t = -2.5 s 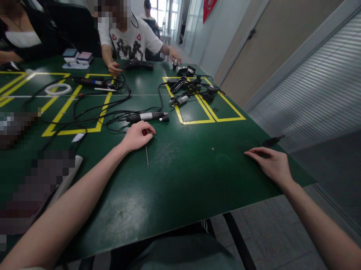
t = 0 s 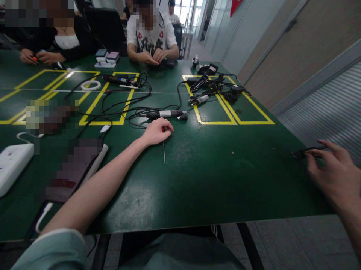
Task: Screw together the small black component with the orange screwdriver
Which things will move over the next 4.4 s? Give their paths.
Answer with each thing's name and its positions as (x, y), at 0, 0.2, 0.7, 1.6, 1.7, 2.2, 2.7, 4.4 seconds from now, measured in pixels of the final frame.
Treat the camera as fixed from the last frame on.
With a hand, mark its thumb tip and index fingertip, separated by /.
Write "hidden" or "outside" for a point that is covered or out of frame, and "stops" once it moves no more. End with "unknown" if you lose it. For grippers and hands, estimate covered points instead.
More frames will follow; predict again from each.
right hand: (304, 155)/(303, 155) (304, 157)/(304, 156) (302, 155)/(302, 154) (301, 153)/(303, 153) (301, 152)/(302, 153) (298, 155)/(302, 158) (292, 152)/(320, 152) (296, 151)/(295, 147)

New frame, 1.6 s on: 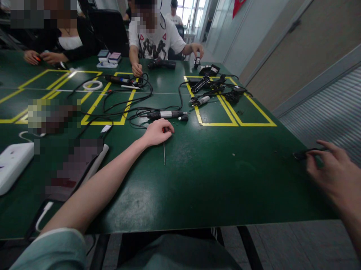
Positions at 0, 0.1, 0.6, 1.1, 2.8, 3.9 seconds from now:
right hand: (304, 155)/(305, 156) (304, 155)/(305, 156) (301, 158)/(305, 161) (295, 155)/(324, 155) (298, 153)/(298, 150) (275, 152)/(272, 153)

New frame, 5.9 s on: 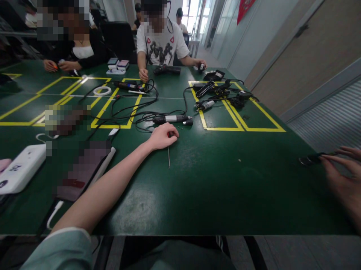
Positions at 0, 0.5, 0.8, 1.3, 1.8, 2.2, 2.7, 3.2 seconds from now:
right hand: (320, 155)/(321, 159) (311, 158)/(312, 161) (313, 161)/(313, 161) (310, 165)/(314, 164) (311, 162)/(312, 161) (310, 159)/(313, 161) (311, 158)/(315, 160) (305, 161)/(312, 164)

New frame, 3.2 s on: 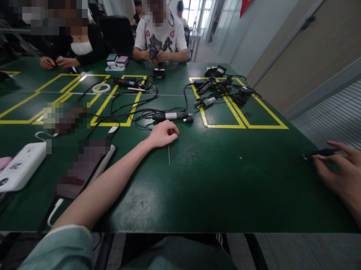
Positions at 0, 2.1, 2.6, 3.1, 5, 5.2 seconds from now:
right hand: (308, 159)/(315, 161) (306, 152)/(323, 148) (293, 164)/(294, 163) (295, 165)/(293, 165) unknown

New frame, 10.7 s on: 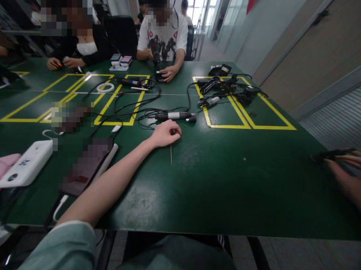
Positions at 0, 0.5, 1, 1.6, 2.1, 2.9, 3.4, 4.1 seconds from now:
orange and black screwdriver: (171, 145) (171, 145) (171, 140) (178, 126) (204, 125) (224, 120) (222, 124) (208, 127)
small black cylindrical component: (327, 156) (327, 155) (272, 156) (202, 158) (188, 146) (184, 141) (185, 144) (186, 144)
left hand: (175, 135)/(179, 136) (176, 135)/(179, 136) (174, 133)/(180, 128) (185, 120)/(184, 114) (210, 124)/(209, 99) (191, 147)/(195, 138) (191, 155)/(192, 147) (191, 156)/(190, 148)
right hand: (326, 158)/(333, 161) (317, 156)/(331, 156) unknown

